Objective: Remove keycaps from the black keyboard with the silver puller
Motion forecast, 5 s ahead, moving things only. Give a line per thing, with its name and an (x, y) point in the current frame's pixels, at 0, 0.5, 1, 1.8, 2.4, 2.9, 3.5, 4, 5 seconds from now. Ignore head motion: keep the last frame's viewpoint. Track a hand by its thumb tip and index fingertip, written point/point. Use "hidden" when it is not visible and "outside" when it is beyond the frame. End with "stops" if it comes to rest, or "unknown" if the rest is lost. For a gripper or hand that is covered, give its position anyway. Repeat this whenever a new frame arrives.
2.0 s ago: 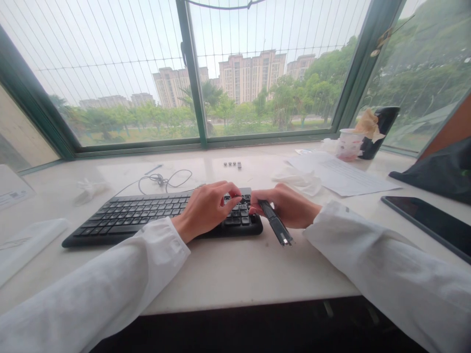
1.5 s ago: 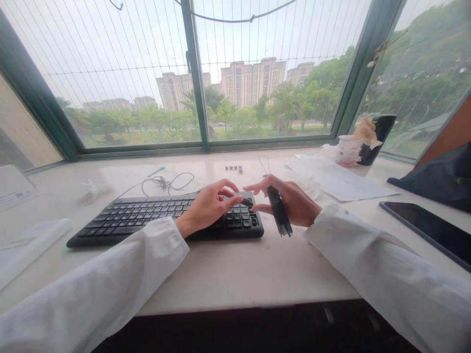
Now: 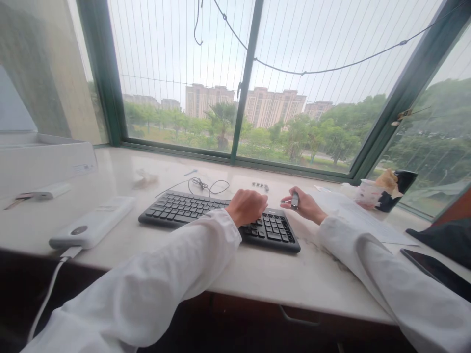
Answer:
silver keycap puller: (295, 200) (276, 191) (276, 191) (275, 191) (270, 186) (269, 189) (270, 187) (295, 176) (293, 191)
black keycap: (283, 203) hidden hidden hidden hidden hidden hidden (271, 194) hidden
left hand: (267, 204)/(260, 206) (263, 200)/(258, 201) (263, 200)/(259, 201) (262, 202)/(256, 204) (262, 203)/(257, 205) (262, 203)/(257, 204) (261, 203)/(256, 205) (262, 204)/(257, 206) (278, 218)/(278, 216)
right hand: (280, 205)/(293, 198) (269, 196)/(276, 188) (269, 196)/(276, 189) (268, 196)/(274, 188) (266, 189)/(272, 187) (265, 192)/(271, 188) (267, 191)/(274, 188) (284, 175)/(281, 186) (283, 203)/(291, 217)

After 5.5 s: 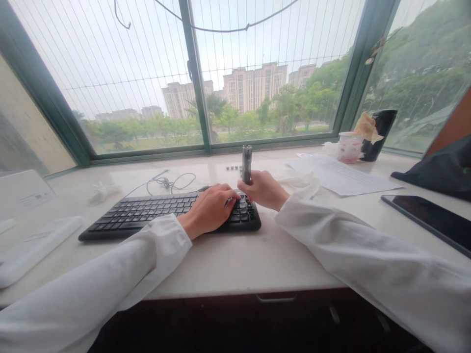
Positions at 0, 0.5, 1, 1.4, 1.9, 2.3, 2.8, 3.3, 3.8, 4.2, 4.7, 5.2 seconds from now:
silver keycap puller: (247, 167) (245, 167) (243, 166) (244, 167) (242, 167) (242, 168) (244, 170) (233, 171) (239, 174) stops
left hand: (235, 199)/(240, 200) (232, 198)/(240, 200) (232, 198)/(241, 198) (230, 198)/(243, 200) (230, 200)/(242, 200) (230, 199)/(243, 200) (233, 198)/(242, 200) (244, 203)/(240, 202) stops
right hand: (242, 184)/(250, 193) (240, 182)/(247, 190) (239, 181)/(243, 186) (239, 180)/(244, 189) (238, 182)/(243, 188) (238, 183)/(242, 189) (235, 186)/(243, 190) (229, 184)/(233, 188) (231, 184)/(235, 186) stops

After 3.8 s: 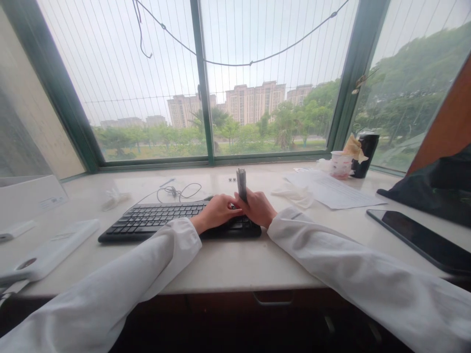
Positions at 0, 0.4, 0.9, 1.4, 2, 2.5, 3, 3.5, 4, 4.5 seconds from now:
silver keycap puller: (242, 186) (243, 186) (245, 186) (245, 186) (269, 181) (257, 197) (255, 197) (255, 197) (255, 197) (261, 188)
black keycap: hidden hidden hidden hidden (235, 198) (235, 193) (237, 195) (238, 195) (240, 196) (248, 189)
left hand: (246, 211)/(241, 214) (246, 211)/(242, 212) (246, 211)/(245, 211) (246, 211)/(244, 211) (237, 203)/(240, 198) (236, 198)/(236, 193) (235, 198)/(239, 195) (236, 199)/(242, 192) (234, 198)/(240, 196) (228, 201)/(229, 195)
right hand: (236, 195)/(238, 196) (236, 196)/(239, 198) (237, 195)/(240, 198) (237, 195)/(240, 197) (253, 172)/(254, 177) (240, 197)/(250, 187) (238, 199)/(248, 187) (239, 199)/(248, 187) (238, 200)/(250, 188) (245, 192)/(257, 181)

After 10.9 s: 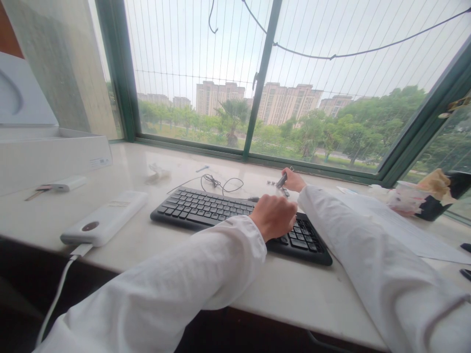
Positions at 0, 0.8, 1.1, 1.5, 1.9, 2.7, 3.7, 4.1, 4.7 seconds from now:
silver keycap puller: (282, 180) (320, 189) (345, 195) (336, 194) (329, 197) (325, 199) (326, 197) (325, 198) (315, 204)
left hand: (293, 213)/(287, 214) (286, 209)/(279, 211) (287, 209)/(280, 210) (308, 230)/(301, 225) (309, 233)/(305, 231) (309, 232)/(304, 232) (305, 228)/(303, 230) stops

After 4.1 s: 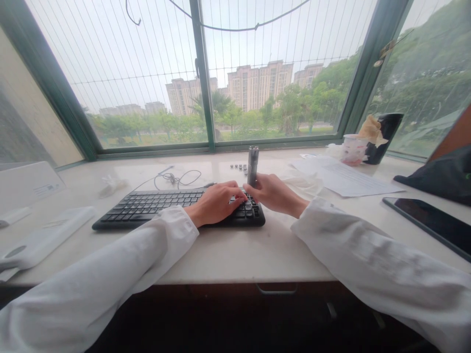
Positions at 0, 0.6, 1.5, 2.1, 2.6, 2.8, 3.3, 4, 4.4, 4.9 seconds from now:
silver keycap puller: (252, 168) (245, 175) (251, 170) (246, 175) (250, 175) (249, 176) (251, 169) (250, 172) (247, 176) (263, 159)
left hand: (243, 199)/(244, 202) (241, 199)/(245, 202) (243, 198)/(247, 200) (250, 207)/(249, 202) (250, 203)/(249, 202) (249, 203)/(249, 203) (250, 203)/(248, 202) (246, 202)/(244, 202) (247, 203)/(244, 203) (251, 204)/(245, 202)
right hand: (246, 187)/(255, 194) (242, 192)/(247, 194) (243, 188)/(251, 193) (241, 192)/(242, 193) (243, 193)/(244, 194) (243, 193)/(244, 194) (244, 183)/(246, 188) (244, 187)/(247, 188) (243, 188)/(247, 190) (253, 173)/(256, 181)

